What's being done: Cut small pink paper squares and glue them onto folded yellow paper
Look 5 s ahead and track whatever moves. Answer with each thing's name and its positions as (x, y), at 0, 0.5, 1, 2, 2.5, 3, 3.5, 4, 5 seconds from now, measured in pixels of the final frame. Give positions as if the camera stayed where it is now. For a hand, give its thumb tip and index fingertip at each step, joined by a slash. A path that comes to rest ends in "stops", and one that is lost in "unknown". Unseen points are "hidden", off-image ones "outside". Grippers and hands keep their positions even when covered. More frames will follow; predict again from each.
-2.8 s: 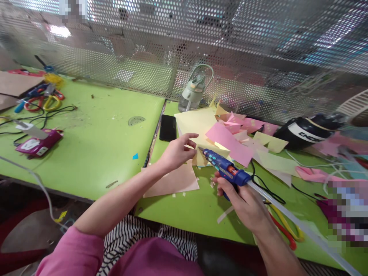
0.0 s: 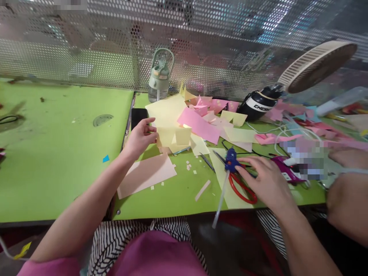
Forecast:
metal tweezers: (207, 163) (205, 159) (201, 164) (182, 168) (180, 167) (181, 166) (180, 166) (183, 164) (193, 165)
folded yellow paper: (174, 137) (174, 136) (172, 135) (173, 136) (173, 137) (173, 137) (173, 137) (174, 137) (179, 146)
small pink paper square: hidden hidden hidden (172, 164) (172, 164) (172, 164) (172, 164) (174, 161) (183, 159)
left hand: (158, 134)/(156, 119) (157, 133)/(155, 119) (157, 134)/(155, 118) (157, 134)/(155, 118) (157, 135)/(155, 118) (158, 134)/(156, 118) (157, 134)/(156, 118) (157, 134)/(156, 118) (183, 161)/(183, 158)
right hand: (237, 165)/(235, 161) (208, 162)/(209, 165) (204, 165)/(203, 166) (183, 168)/(186, 174) (181, 167)/(184, 174) (182, 166)/(183, 172) (180, 166)/(181, 172) (183, 164)/(185, 171) (196, 169)/(194, 174)

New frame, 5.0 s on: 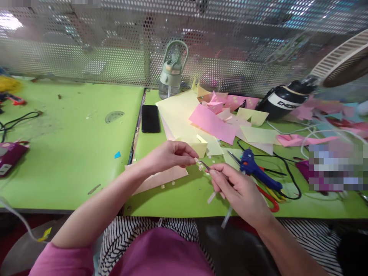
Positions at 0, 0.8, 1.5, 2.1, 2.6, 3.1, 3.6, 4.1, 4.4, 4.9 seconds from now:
metal tweezers: (207, 167) (217, 169) (217, 164) (219, 166) (218, 169) (224, 168) (209, 165) (205, 163) (203, 162) (202, 157)
left hand: (196, 162)/(196, 159) (202, 167)/(196, 163) (206, 167)/(201, 162) (205, 167)/(202, 165) (176, 170)/(182, 164) (163, 169)/(166, 171) (166, 162)/(161, 164) (180, 172)/(184, 171) (183, 174)/(184, 176) (186, 171)/(189, 158)
right hand: (210, 171)/(208, 177) (205, 169)/(206, 164) (204, 163)/(203, 167) (207, 164)/(209, 168) (214, 171)/(217, 174) (217, 168)/(222, 172) (209, 163)/(213, 173) (207, 162)/(209, 171) (204, 161)/(205, 171) (205, 158)/(206, 167)

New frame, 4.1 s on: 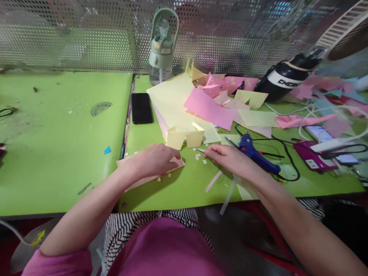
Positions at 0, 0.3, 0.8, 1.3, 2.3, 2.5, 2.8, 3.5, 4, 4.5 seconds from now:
metal tweezers: (203, 151) (201, 151) (200, 145) (198, 148) (204, 145) (202, 145) (202, 145) (200, 147) (199, 141) (181, 134)
small pink paper square: (194, 150) (192, 149) (191, 146) (191, 147) (191, 146) (190, 146) (193, 145) (194, 146) (191, 139) (175, 135)
left hand: (177, 163)/(181, 162) (180, 165)/(182, 167) (183, 161)/(186, 148) (182, 160)/(187, 146) (182, 159)/(185, 150) (183, 159)/(186, 150) (185, 158)/(188, 146) (186, 158)/(190, 144) (158, 129)/(159, 126) (168, 139)/(172, 132)
right hand: (205, 150)/(207, 159) (202, 149)/(203, 159) (203, 146)/(204, 155) (202, 148)/(201, 156) (206, 144)/(207, 155) (206, 145)/(206, 154) (205, 145)/(205, 155) (201, 146)/(201, 156) (202, 141)/(200, 149) (184, 135)/(185, 144)

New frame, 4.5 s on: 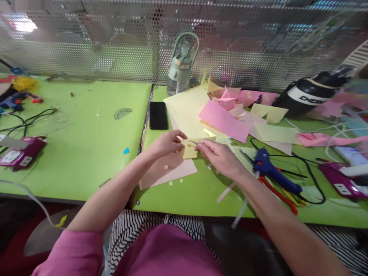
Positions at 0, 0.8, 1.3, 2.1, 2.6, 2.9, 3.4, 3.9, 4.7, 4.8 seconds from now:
metal tweezers: (195, 143) (201, 144) (197, 146) (197, 146) (222, 145) (220, 143) (223, 146) (221, 148) (218, 150) (218, 150)
folded yellow paper: (194, 147) (202, 139) (208, 136) (208, 135) (210, 137) (212, 137) (215, 138) (215, 138) (206, 145) (205, 145)
left hand: (181, 147)/(185, 140) (188, 147)/(187, 140) (193, 146)/(189, 140) (194, 143)/(191, 140) (193, 142)/(191, 141) (194, 142)/(192, 141) (194, 142)/(196, 143) (196, 145)/(194, 147) (190, 146)/(195, 133) (188, 145)/(192, 134)
right hand: (198, 144)/(198, 153) (202, 144)/(199, 153) (198, 148)/(194, 156) (199, 148)/(194, 155) (212, 145)/(213, 154) (211, 140)/(211, 148) (211, 143)/(212, 148) (210, 144)/(212, 151) unknown

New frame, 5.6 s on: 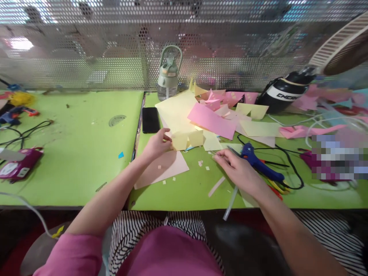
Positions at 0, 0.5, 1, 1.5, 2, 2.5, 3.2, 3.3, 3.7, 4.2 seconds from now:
metal tweezers: (217, 156) (231, 161) (221, 155) (214, 154) (205, 157) (206, 156) (202, 155) (201, 154) (184, 169) (183, 168)
small pink paper square: (208, 153) (208, 153) (208, 153) (203, 153) (198, 152) (197, 153) (195, 151) (194, 151) (174, 166) (171, 165)
left hand: (169, 143)/(170, 131) (172, 136)/(174, 142) (177, 144)/(172, 156) (180, 150)/(179, 154) (182, 159)/(184, 162) (181, 160)/(185, 163) (181, 162)/(184, 162) (181, 160)/(183, 160) (177, 152)/(178, 151) (177, 152)/(177, 151)
right hand: (214, 156)/(217, 160) (229, 162)/(230, 165) (220, 155)/(221, 160) (216, 154)/(219, 160) (207, 156)/(209, 162) (207, 155)/(210, 163) (202, 155)/(206, 161) (201, 155)/(205, 161) (186, 167)/(185, 170) (184, 168)/(185, 169)

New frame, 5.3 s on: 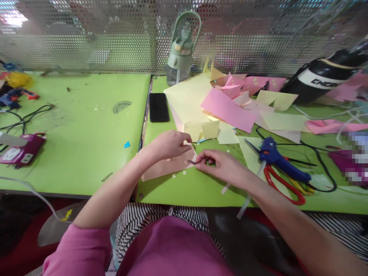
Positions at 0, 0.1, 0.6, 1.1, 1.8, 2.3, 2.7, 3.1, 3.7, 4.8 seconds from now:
blue hot glue gun: (273, 155) (273, 155) (273, 155) (273, 155) (273, 155) (273, 155) (276, 159) (336, 133) (227, 141) (224, 142)
metal tweezers: (193, 163) (194, 163) (197, 163) (196, 164) (194, 165) (202, 170) stops
left hand: (189, 145)/(189, 143) (188, 145)/(189, 143) (184, 145)/(184, 146) (179, 154)/(178, 156) (181, 163)/(178, 158) (182, 147)/(178, 149) (178, 131)/(174, 132) (175, 135)/(180, 129) (187, 139)/(187, 130) (188, 140)/(190, 129)
right hand: (196, 164)/(197, 164) (196, 164)/(197, 164) (199, 166)/(200, 165) (200, 166)/(201, 167) (198, 167)/(199, 168) (285, 167)/(278, 157) (281, 171)/(282, 157) (304, 148)/(299, 151) (220, 150)/(214, 148) (217, 151)/(215, 153)

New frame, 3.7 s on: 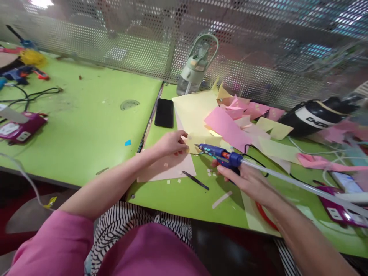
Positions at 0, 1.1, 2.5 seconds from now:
right hand: (217, 165)/(210, 161) (214, 165)/(211, 167) (213, 167)/(217, 176)

